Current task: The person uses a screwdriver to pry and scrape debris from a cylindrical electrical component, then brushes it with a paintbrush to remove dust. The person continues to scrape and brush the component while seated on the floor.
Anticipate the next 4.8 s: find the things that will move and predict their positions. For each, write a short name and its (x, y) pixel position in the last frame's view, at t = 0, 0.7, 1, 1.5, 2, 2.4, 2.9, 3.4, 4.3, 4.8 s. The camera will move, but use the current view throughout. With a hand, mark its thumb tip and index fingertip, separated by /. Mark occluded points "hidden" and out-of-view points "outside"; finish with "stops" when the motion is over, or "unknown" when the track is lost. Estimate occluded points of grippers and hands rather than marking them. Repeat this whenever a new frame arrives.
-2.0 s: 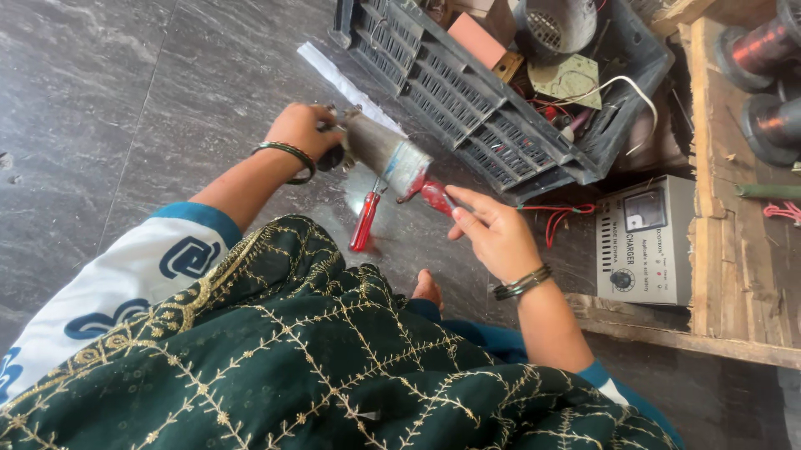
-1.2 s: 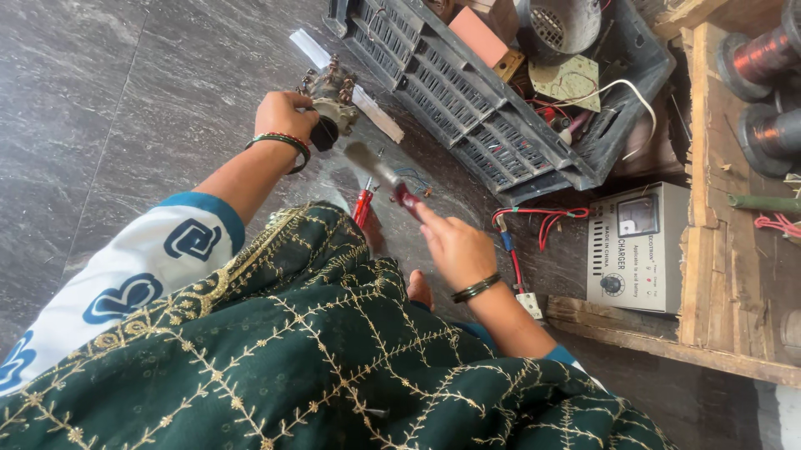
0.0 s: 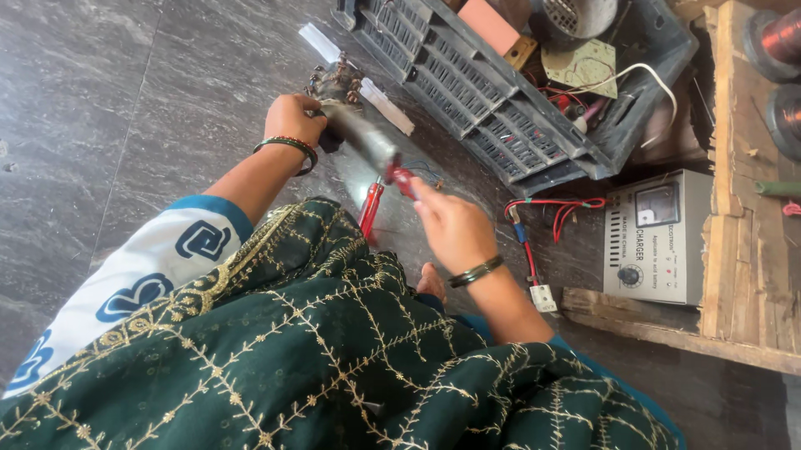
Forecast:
red-handled paintbrush: (379, 153) (460, 155) (445, 162) stops
red-handled screwdriver: (373, 200) (373, 200) (384, 195) (394, 198) (404, 197) (419, 181) (389, 181) (387, 172) (393, 175) (381, 173)
cylindrical rotary switch with black knob: (333, 100) (335, 115) (339, 115) (341, 115) (315, 135) (323, 141) (330, 136) (335, 136) stops
left hand: (325, 119)/(319, 103) (312, 151)/(312, 132) (318, 151)/(316, 132) (335, 152)/(314, 140) (259, 107)/(256, 98) (330, 156)/(319, 123) (327, 132)/(334, 116) (333, 147)/(336, 120) (336, 150)/(339, 122) (339, 152)/(342, 123)
right hand: (422, 209)/(419, 185) (440, 215)/(443, 183) (378, 203)/(379, 179) (385, 219)/(382, 201) (398, 209)/(406, 175) (424, 183)/(421, 157) (404, 212)/(403, 185) (400, 200)/(401, 176) (419, 192)/(412, 184) (414, 188)/(385, 189)

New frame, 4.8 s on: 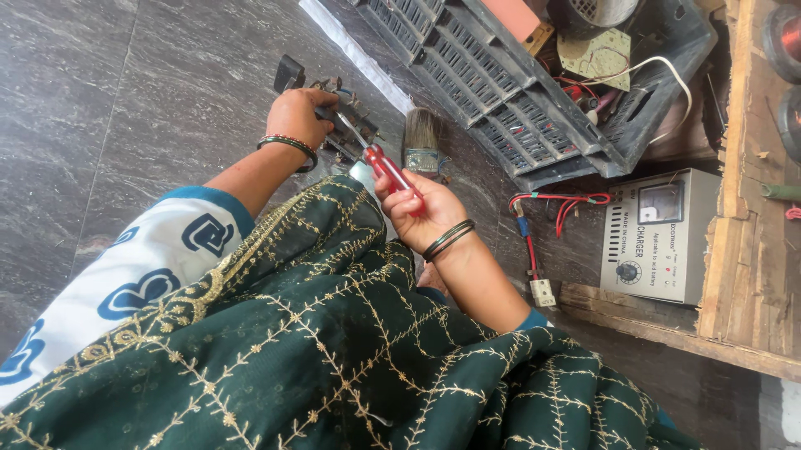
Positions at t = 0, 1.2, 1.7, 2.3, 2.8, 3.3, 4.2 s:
red-handled screwdriver: (373, 155) (383, 127) (372, 135) (372, 131) (366, 133) (366, 130) (359, 119)
cylindrical rotary switch with black knob: (332, 116) (340, 101) (329, 99) (330, 95) (328, 91) (326, 87) (318, 79)
left hand: (330, 129)/(334, 99) (365, 106)/(369, 132) (366, 113)/(374, 128) (366, 112)/(376, 130) (365, 110)/(371, 124) (363, 107)/(366, 113) (354, 95)/(363, 109)
right hand: (407, 171)/(377, 171) (391, 168)/(399, 160) (392, 165)/(394, 157) (389, 173)/(386, 144) (381, 184)/(384, 143) (377, 176)/(392, 128) (382, 159)/(394, 129)

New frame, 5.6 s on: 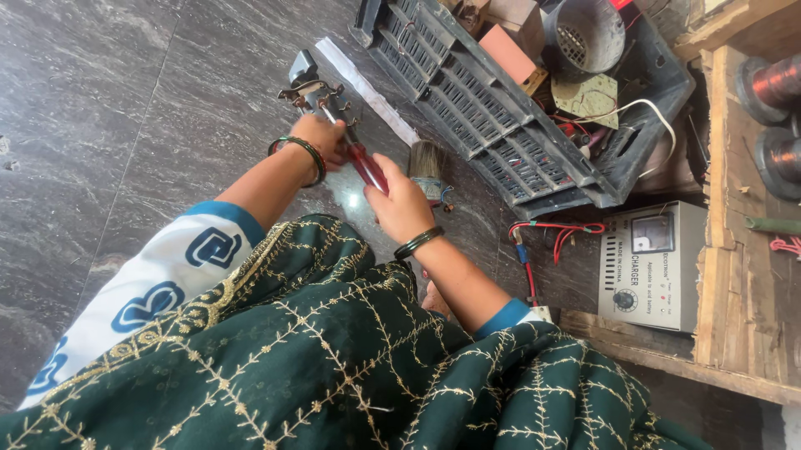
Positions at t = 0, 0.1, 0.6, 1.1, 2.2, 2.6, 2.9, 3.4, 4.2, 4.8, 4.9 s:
red-handled screwdriver: (355, 151) (354, 154) (359, 188) (358, 191) (349, 192) (351, 185) (354, 191) (357, 185) (397, 200) (381, 200) (380, 201)
cylindrical rotary switch with black knob: (320, 106) (322, 109) (311, 149) (306, 156) (305, 150) (306, 147) (311, 148) (311, 147) (314, 150) (304, 151) (302, 150)
left hand: (344, 141)/(344, 141) (311, 88)/(303, 88) (303, 149)/(313, 141) (296, 161)/(305, 146) (311, 167)/(314, 150) (300, 159)/(308, 126) (303, 157)/(316, 128) (300, 151)/(314, 125) (299, 146)/(319, 143) (298, 155)/(290, 137) (293, 154)/(295, 128)
right hand: (371, 192)/(377, 159) (365, 192)/(374, 154) (387, 206)/(393, 182) (381, 226)/(374, 212) (372, 205)/(356, 199) (373, 215)/(384, 182) (374, 221)/(374, 194) (378, 214)/(384, 190) (407, 233)/(417, 207) (389, 234)/(396, 212) (388, 234)/(396, 213)

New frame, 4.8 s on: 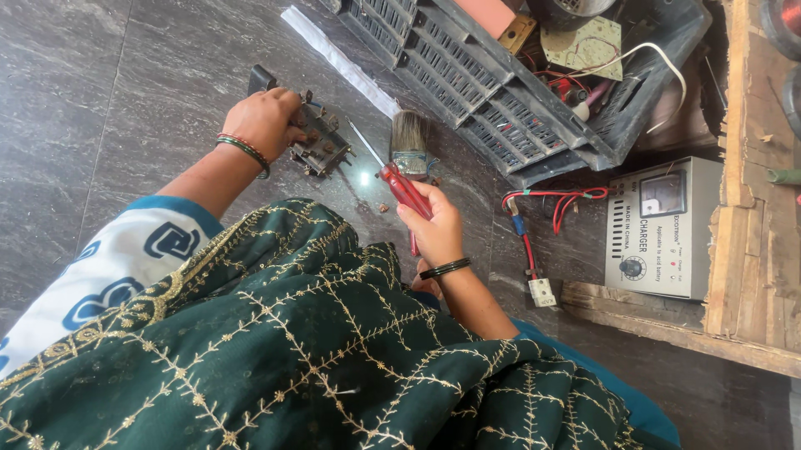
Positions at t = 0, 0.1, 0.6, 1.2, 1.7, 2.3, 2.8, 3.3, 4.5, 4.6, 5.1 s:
red-handled screwdriver: (389, 174) (388, 174) (382, 176) (387, 174) (368, 160) (360, 101) stops
left hand: (304, 133)/(294, 115) (298, 133)/(299, 106) (298, 124)/(308, 123) (289, 124)/(304, 125) (289, 148)/(299, 120) (306, 164)/(316, 121) (306, 163)/(315, 120) (303, 163)/(314, 120) (299, 165)/(311, 121) stops
right hand: (400, 208)/(406, 185) (399, 208)/(407, 186) (394, 209)/(400, 188) (395, 208)/(403, 188) (373, 159)/(376, 144) (322, 122)/(333, 125) (320, 121)/(329, 121) (316, 118)/(331, 124) (315, 125)/(333, 119) (313, 123)/(330, 128) (316, 120)/(326, 127)

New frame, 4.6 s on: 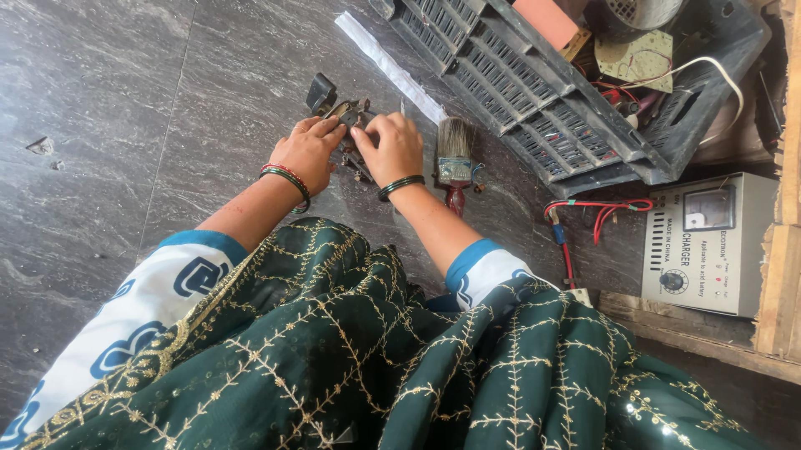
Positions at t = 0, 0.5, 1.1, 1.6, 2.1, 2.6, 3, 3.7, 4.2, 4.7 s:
cylindrical rotary switch with black knob: (348, 127) (347, 128) (346, 128) (348, 127) (349, 128) (350, 128) (354, 130) (349, 137) (359, 146) (359, 146)
small copper contact piece: hidden hidden hidden hidden hidden hidden (363, 127) (435, 174) (448, 110) (518, 57)
left hand: (331, 168)/(346, 123) (329, 169)/(343, 126) (329, 167)/(341, 123) (342, 132)/(320, 116) (337, 138)/(324, 126) (340, 135)/(330, 112) (357, 136)/(354, 129) (338, 119)/(341, 110) (436, 131)/(448, 100) (501, 81)/(525, 15)
right hand: (349, 127)/(365, 132) (351, 124)/(361, 131) (347, 126)/(358, 129) (350, 130)/(370, 128) (352, 132)/(371, 129) (364, 134)/(366, 128) (365, 127)/(370, 122) (440, 163)/(437, 160) (456, 125)/(451, 112) (524, 87)/(519, 66)

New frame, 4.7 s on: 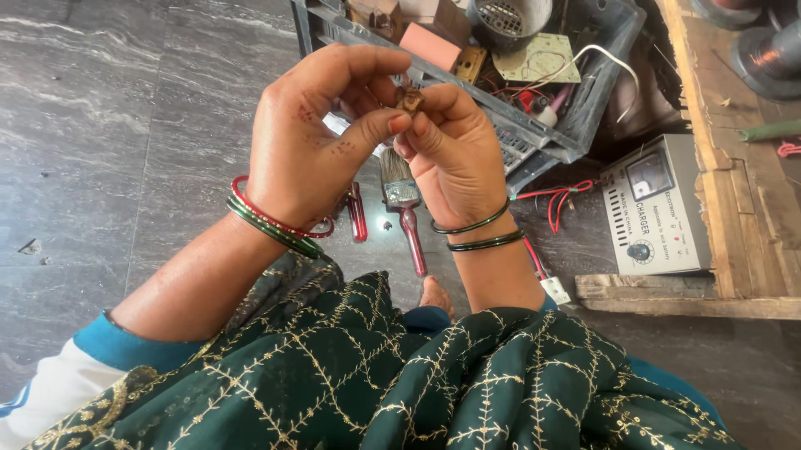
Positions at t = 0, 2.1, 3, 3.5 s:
small copper contact piece: (411, 100) hidden (334, 92) (339, 104)
left hand: (400, 122)/(397, 69) outside/(298, 7) (338, 99)/(330, 77) (330, 106)/(332, 94)
right hand: (427, 121)/(421, 105) outside/(344, 2) (348, 91)/(342, 77) (353, 104)/(347, 92)

